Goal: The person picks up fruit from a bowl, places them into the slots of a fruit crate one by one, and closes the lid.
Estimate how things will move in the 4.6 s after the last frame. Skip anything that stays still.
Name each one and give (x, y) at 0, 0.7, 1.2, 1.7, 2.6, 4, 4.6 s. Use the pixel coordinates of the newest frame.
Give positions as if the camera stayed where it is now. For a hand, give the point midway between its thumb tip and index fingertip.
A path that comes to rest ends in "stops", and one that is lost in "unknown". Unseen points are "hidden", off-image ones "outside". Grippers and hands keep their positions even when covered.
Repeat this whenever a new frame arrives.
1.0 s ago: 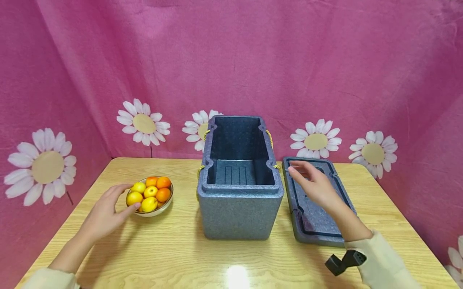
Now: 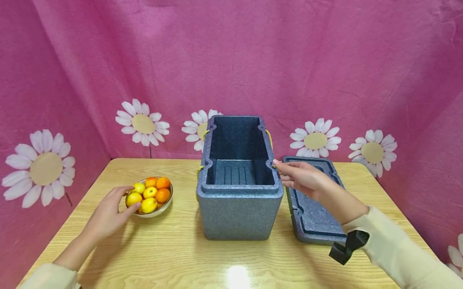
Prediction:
yellow lemon: (134, 200) (134, 199) (134, 199) (132, 198) (146, 179) (207, 138) (226, 120)
left hand: (144, 193) (144, 195) (143, 195) (142, 194) (155, 176) (213, 138) (231, 122)

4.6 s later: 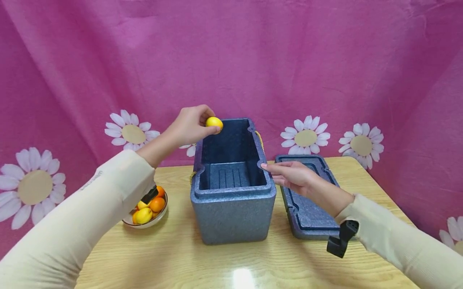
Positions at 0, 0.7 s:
yellow lemon: (214, 124) (228, 106)
left hand: (220, 125) (232, 106)

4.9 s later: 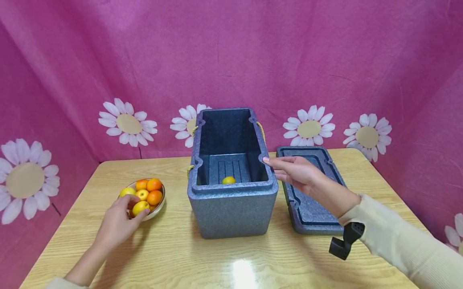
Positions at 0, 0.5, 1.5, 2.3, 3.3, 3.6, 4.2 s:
yellow lemon: (141, 209) (140, 207) (155, 186) (172, 166) (186, 138) (195, 128) hidden
left hand: (151, 202) (150, 202) (166, 181) (182, 162) (195, 137) (204, 128) unknown

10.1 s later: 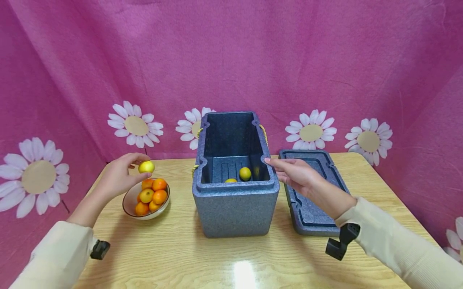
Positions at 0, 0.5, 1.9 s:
pale yellow lemon: (146, 168) (157, 156) (201, 124)
left hand: (156, 166) (167, 156) (207, 125)

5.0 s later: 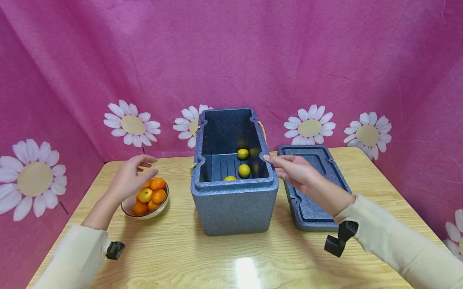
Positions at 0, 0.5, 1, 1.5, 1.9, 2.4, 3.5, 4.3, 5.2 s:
round yellow fruit: (145, 195) (145, 195) (145, 195) (144, 194) (141, 191) (142, 185) (158, 155) (189, 138) (228, 122)
left hand: (163, 164) (155, 188) (155, 192) (154, 191) (150, 188) (150, 180) (167, 154) (196, 138) (233, 124)

